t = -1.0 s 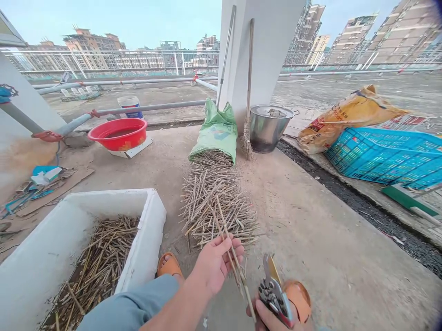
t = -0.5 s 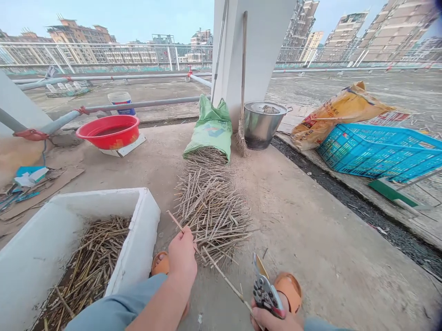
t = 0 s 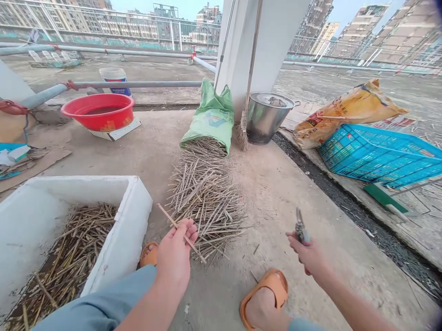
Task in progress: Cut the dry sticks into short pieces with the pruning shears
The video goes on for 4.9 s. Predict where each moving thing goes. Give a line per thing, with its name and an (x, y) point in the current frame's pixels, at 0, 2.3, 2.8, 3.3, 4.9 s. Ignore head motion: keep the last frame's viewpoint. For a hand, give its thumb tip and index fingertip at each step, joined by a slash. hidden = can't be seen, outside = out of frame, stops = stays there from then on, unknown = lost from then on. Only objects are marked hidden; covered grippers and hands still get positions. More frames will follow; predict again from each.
pruning shears: (301, 231) hidden hidden hidden (229, 268)
small bunch of dry sticks: (182, 233) (214, 251) (215, 256) (216, 253) (194, 235)
left hand: (185, 227)/(188, 223) (216, 238)/(224, 238) (221, 241)/(226, 241) (224, 245)/(227, 246) (189, 230)/(187, 225)

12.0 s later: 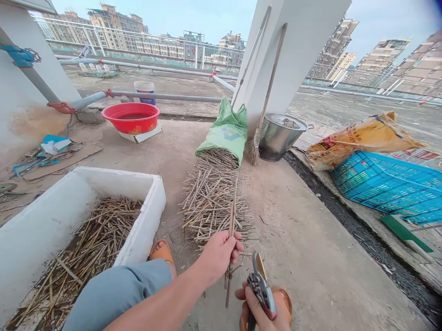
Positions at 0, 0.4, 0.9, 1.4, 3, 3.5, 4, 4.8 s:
pruning shears: hidden (271, 255) hidden hidden (263, 283) (255, 296) (249, 279) (270, 265)
small bunch of dry sticks: (231, 239) (234, 245) (231, 249) (210, 233) (228, 241) (236, 236) (233, 236) (243, 260)
left hand: (237, 238)/(242, 239) (228, 254)/(241, 250) (228, 247)/(236, 250) (209, 226)/(208, 224) (235, 230)/(235, 229) (244, 237)/(248, 238) (242, 239)/(244, 238) (262, 261)/(255, 276)

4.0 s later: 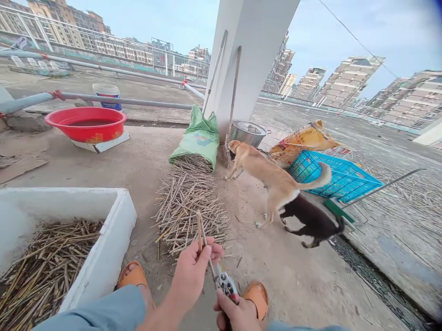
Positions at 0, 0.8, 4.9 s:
pruning shears: (225, 285) (238, 266) (244, 231)
small bunch of dry sticks: (204, 245) (214, 268) hidden
left hand: (212, 246)/(216, 244) (230, 264)/(226, 281) (194, 251)/(196, 246)
right hand: (216, 285)/(217, 309) (237, 273)/(223, 284) (236, 235)/(233, 232)

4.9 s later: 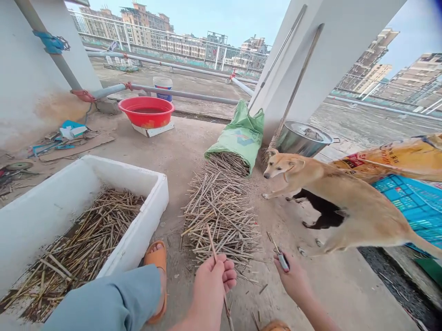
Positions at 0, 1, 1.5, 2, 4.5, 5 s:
pruning shears: (280, 257) hidden hidden outside outside outside
small bunch of dry sticks: (220, 274) (244, 277) (241, 288) (241, 278) (242, 284) (234, 258)
left hand: (222, 262)/(226, 258) (244, 265)/(247, 262) (246, 268)/(249, 266) (248, 271)/(253, 275) (253, 269)/(254, 271) (247, 252)/(244, 251)

